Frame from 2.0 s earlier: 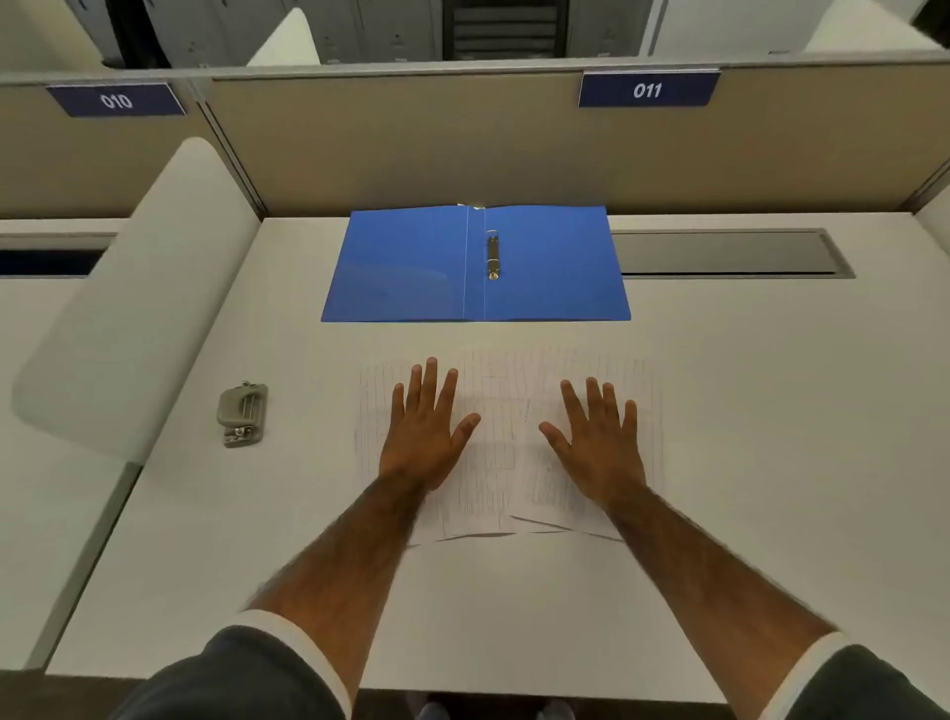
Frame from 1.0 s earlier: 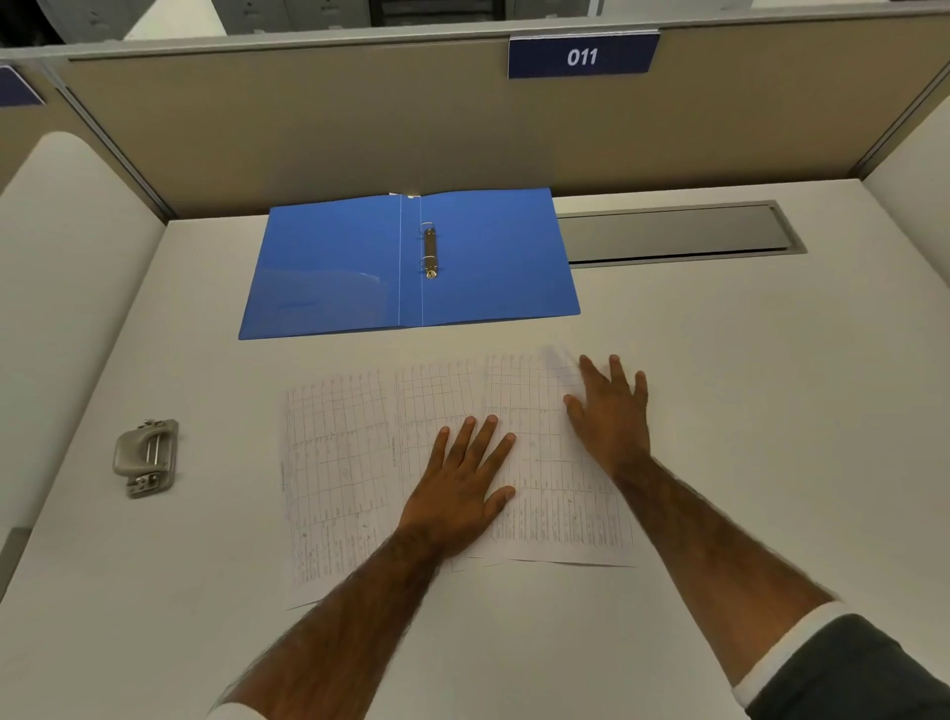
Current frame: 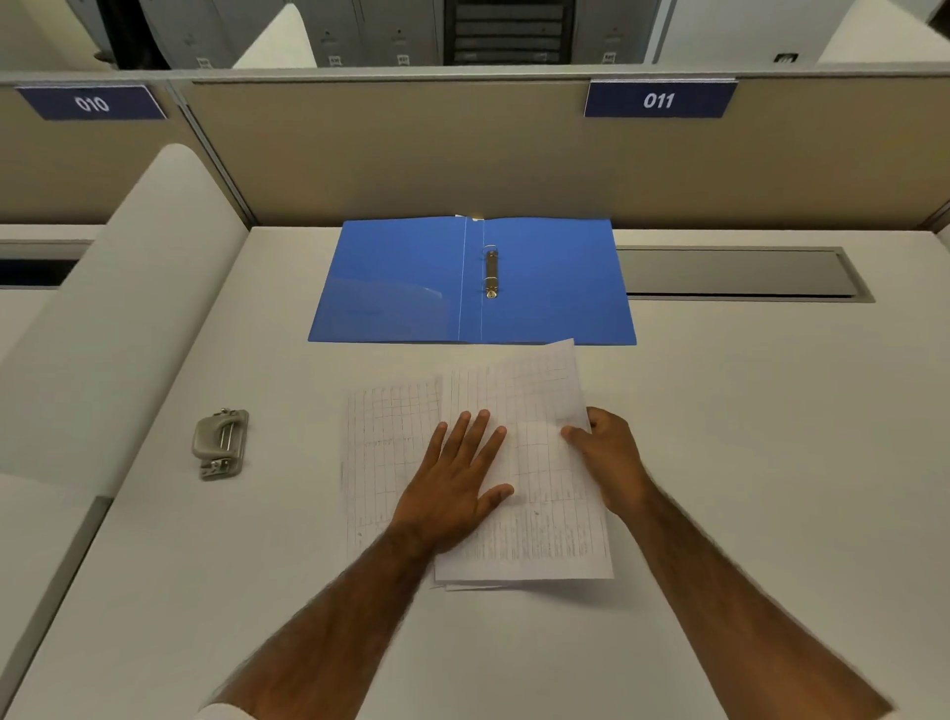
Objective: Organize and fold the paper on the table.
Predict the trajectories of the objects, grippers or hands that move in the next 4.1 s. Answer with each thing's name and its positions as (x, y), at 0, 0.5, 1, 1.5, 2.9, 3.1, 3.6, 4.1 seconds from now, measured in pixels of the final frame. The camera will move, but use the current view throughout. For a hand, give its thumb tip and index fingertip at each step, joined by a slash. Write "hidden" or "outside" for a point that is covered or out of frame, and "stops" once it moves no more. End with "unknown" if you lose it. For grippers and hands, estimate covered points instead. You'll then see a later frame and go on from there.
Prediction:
printed paper sheets: (505, 472) (502, 482) (499, 483) (507, 478) (431, 462) (432, 476) stops
left hand: (511, 484)/(498, 423) (510, 494)/(498, 436) (510, 493)/(497, 437) (509, 493)/(498, 436) (412, 475)/(398, 422) (413, 493)/(400, 438) stops
right hand: (562, 419)/(561, 416) (540, 430)/(564, 393) (527, 438)/(544, 406) (562, 386)/(566, 367) (457, 419)/(457, 417) (457, 415)/(460, 425) (438, 436)/(460, 390) (450, 439)/(456, 431)

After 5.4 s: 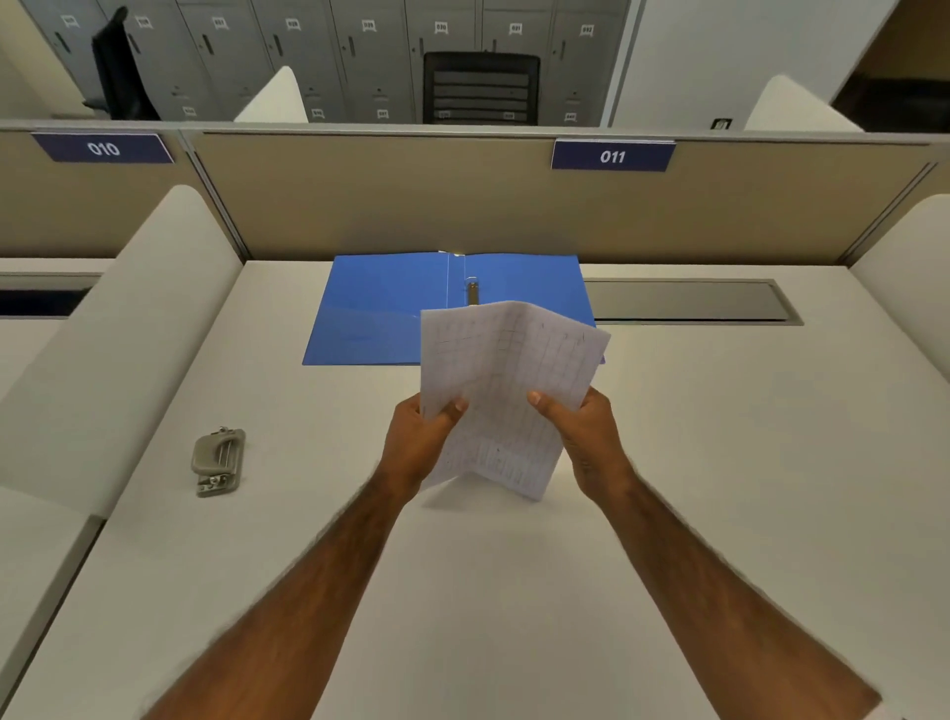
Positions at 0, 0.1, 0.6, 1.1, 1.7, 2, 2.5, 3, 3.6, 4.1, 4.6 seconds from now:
printed paper sheets: (502, 398) (507, 404) (519, 437) (510, 426) (485, 407) (484, 421) (485, 415) (486, 424) (478, 396) (509, 372) (502, 405)
left hand: (466, 395)/(465, 392) (467, 398)/(469, 395) (474, 396)/(473, 413) (411, 403)/(417, 391) (403, 392)/(403, 390) (422, 404)/(423, 406) (428, 434)/(412, 415) (421, 432)/(408, 417) (436, 420)/(424, 402) (440, 381)/(450, 373) (467, 403)/(461, 397)
right hand: (530, 392)/(539, 381) (532, 399)/(539, 392) (565, 389)/(558, 373) (590, 392)/(586, 375) (554, 418)/(555, 399) (537, 440)/(540, 426) (539, 447)/(552, 423) (556, 440)/(563, 418) (533, 432)/(534, 422) (540, 402)/(542, 389) (529, 416)/(541, 400)

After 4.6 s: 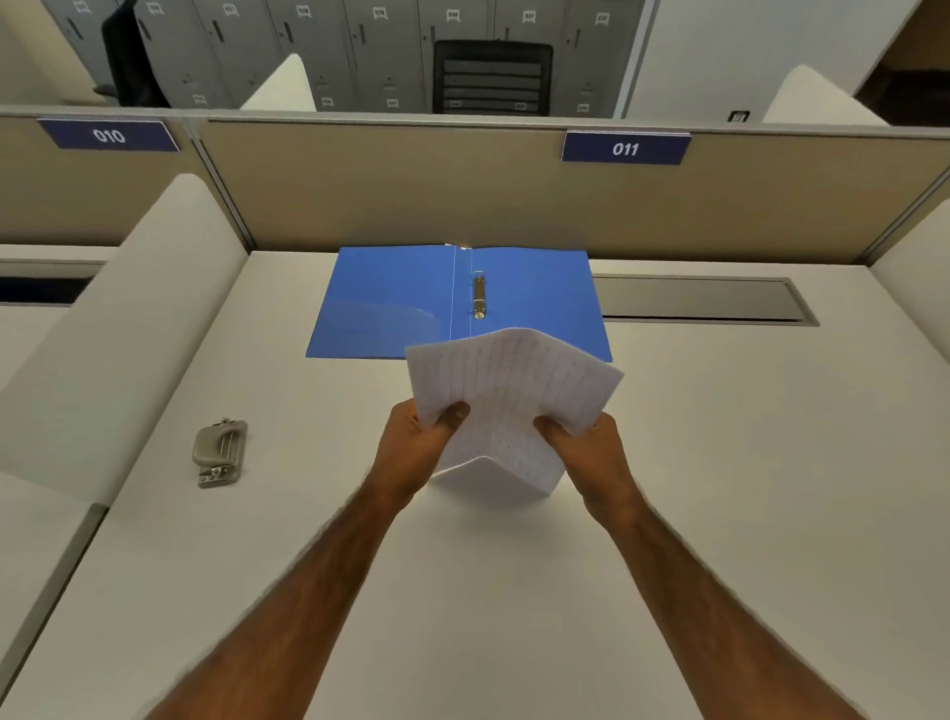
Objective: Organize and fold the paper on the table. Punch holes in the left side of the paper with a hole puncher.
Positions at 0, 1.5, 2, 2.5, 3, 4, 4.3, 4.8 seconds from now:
printed paper sheets: (505, 404) (518, 477) (522, 468) (543, 462) (526, 475) (500, 474) stops
gray metal hole punch: (220, 451) (218, 447) (297, 440) (423, 463) (427, 455) stops
left hand: (469, 401)/(463, 395) (214, 438)/(197, 452) (295, 428)/(290, 441) (424, 444)/(412, 463) (416, 437)/(411, 451) (419, 435)/(415, 445) (419, 435)/(415, 446) (425, 415)/(417, 416)
right hand: (532, 415)/(545, 400) (558, 458)/(553, 451) (561, 454)/(557, 447) (583, 449)/(577, 444) (569, 460)/(562, 454) (543, 459)/(537, 451) stops

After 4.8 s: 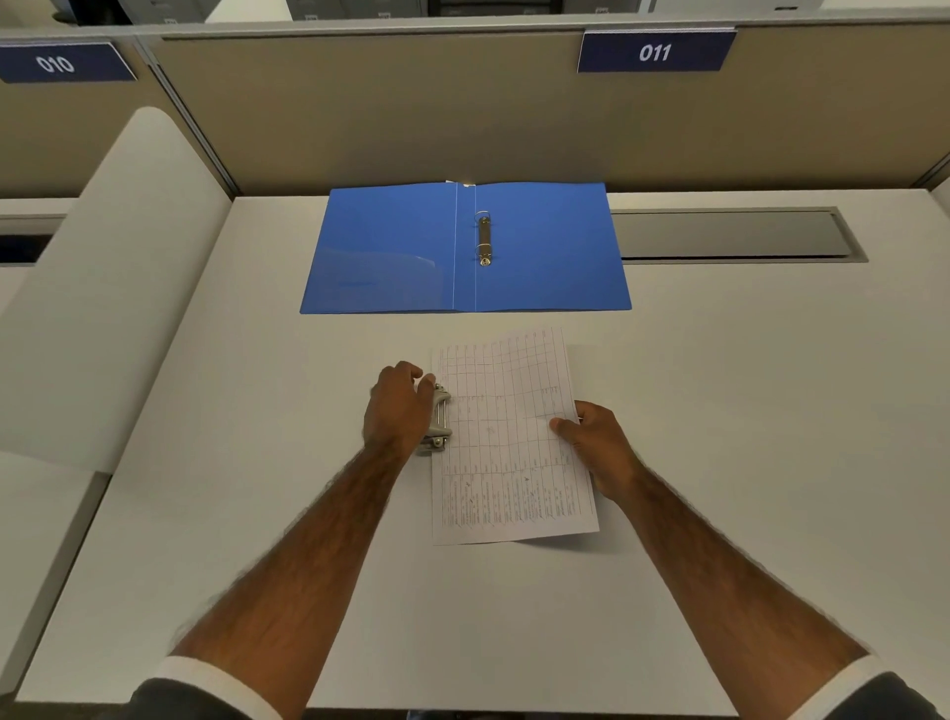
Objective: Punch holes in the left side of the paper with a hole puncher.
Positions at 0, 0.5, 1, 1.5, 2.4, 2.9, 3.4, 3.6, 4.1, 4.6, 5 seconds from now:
gray metal hole punch: (432, 420) (431, 422) (430, 423) (432, 426) (432, 430) (430, 435) (432, 424) (428, 418) (389, 423) (223, 418) (224, 410)
left hand: (429, 375)/(420, 375) (437, 357)/(417, 347) (428, 350)/(404, 339) (443, 348)/(410, 334) (441, 348)/(406, 336) (437, 351)/(408, 337) (432, 344)/(416, 346) (437, 390)/(407, 385) (382, 407)/(372, 402) (220, 407)/(211, 402) (220, 406)/(217, 395)

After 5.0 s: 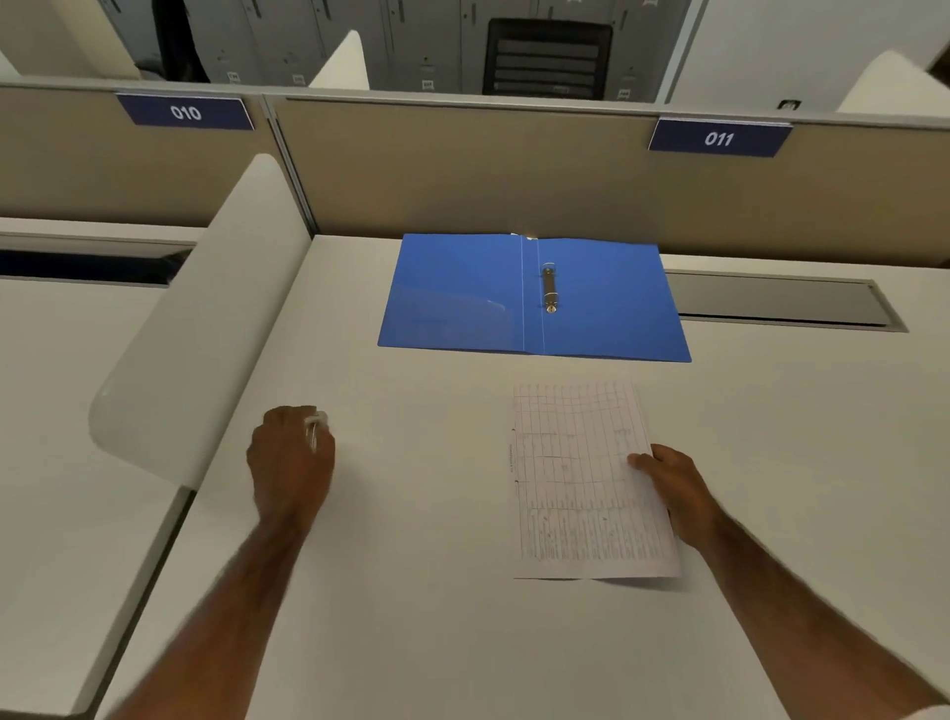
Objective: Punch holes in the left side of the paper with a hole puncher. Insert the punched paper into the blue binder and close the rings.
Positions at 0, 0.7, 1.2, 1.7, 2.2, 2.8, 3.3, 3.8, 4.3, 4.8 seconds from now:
printed paper sheets: (588, 478) (596, 492) (603, 492) (643, 456) (678, 374) (657, 409) stops
blue ring binder: (533, 295) (533, 295) (533, 295) (533, 295) (548, 353) (553, 408) stops
left hand: (322, 429)/(316, 418) (504, 519)/(474, 469) (530, 392)/(501, 362) (555, 354)/(543, 330) (581, 437)/(561, 396) (586, 520)/(561, 469) (586, 527)/(560, 476) (559, 454)/(546, 440) (568, 411)/(566, 416) (563, 411)/(565, 423)
right hand: (632, 457)/(624, 456) (645, 485)/(635, 487) (650, 488)/(638, 484) (697, 458)/(686, 451) (724, 384)/(713, 376) (699, 411)/(690, 409) (692, 402)/(687, 400) (712, 388)/(716, 408) (583, 420)/(578, 416) (584, 418)/(579, 408)

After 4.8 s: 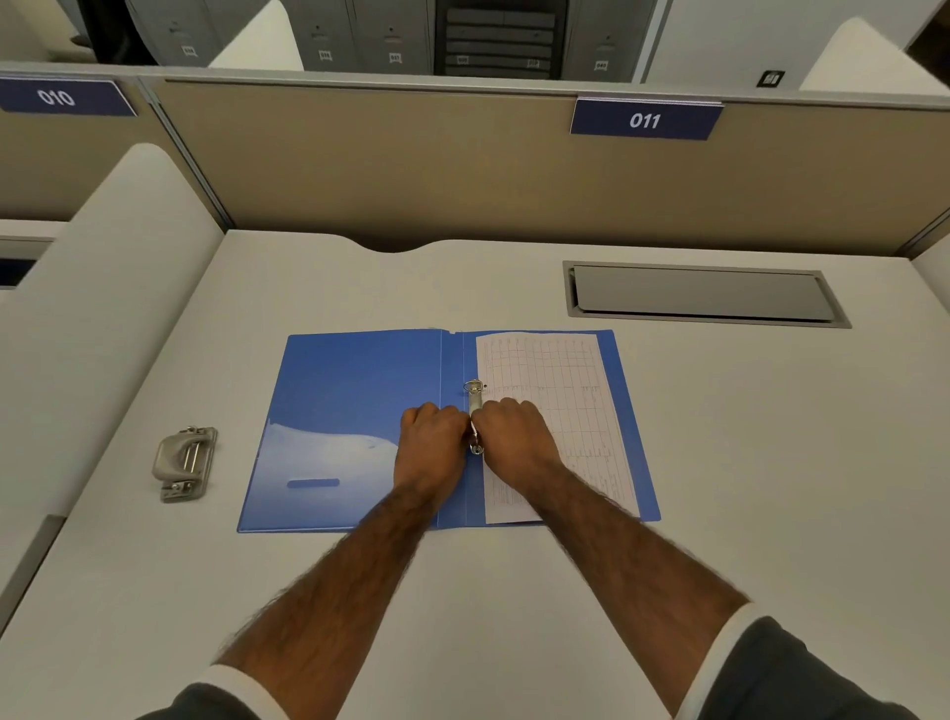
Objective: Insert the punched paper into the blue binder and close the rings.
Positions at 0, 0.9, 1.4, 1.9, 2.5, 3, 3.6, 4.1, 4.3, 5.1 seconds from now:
printed paper sheets: (552, 420) (552, 420) (552, 420) (552, 424) (570, 405) (548, 413) (560, 411) (559, 410) (561, 419) (555, 429)
left hand: (463, 425)/(466, 438) (502, 470)/(500, 436) (530, 499)/(532, 469) (530, 498)/(530, 467) (457, 407)/(459, 411) (475, 427)/(473, 416) (482, 431)/(479, 414) (471, 368)/(470, 370) (479, 371)/(473, 362) (486, 393)/(483, 380)
right hand: (487, 432)/(483, 421) (523, 424)/(536, 408) (587, 451)/(622, 453) (590, 402)/(592, 420) (616, 384)/(612, 387) (595, 394)/(590, 402) (605, 393)/(602, 396) (604, 391)/(601, 394) (607, 402)/(603, 403) (516, 512)/(525, 439)

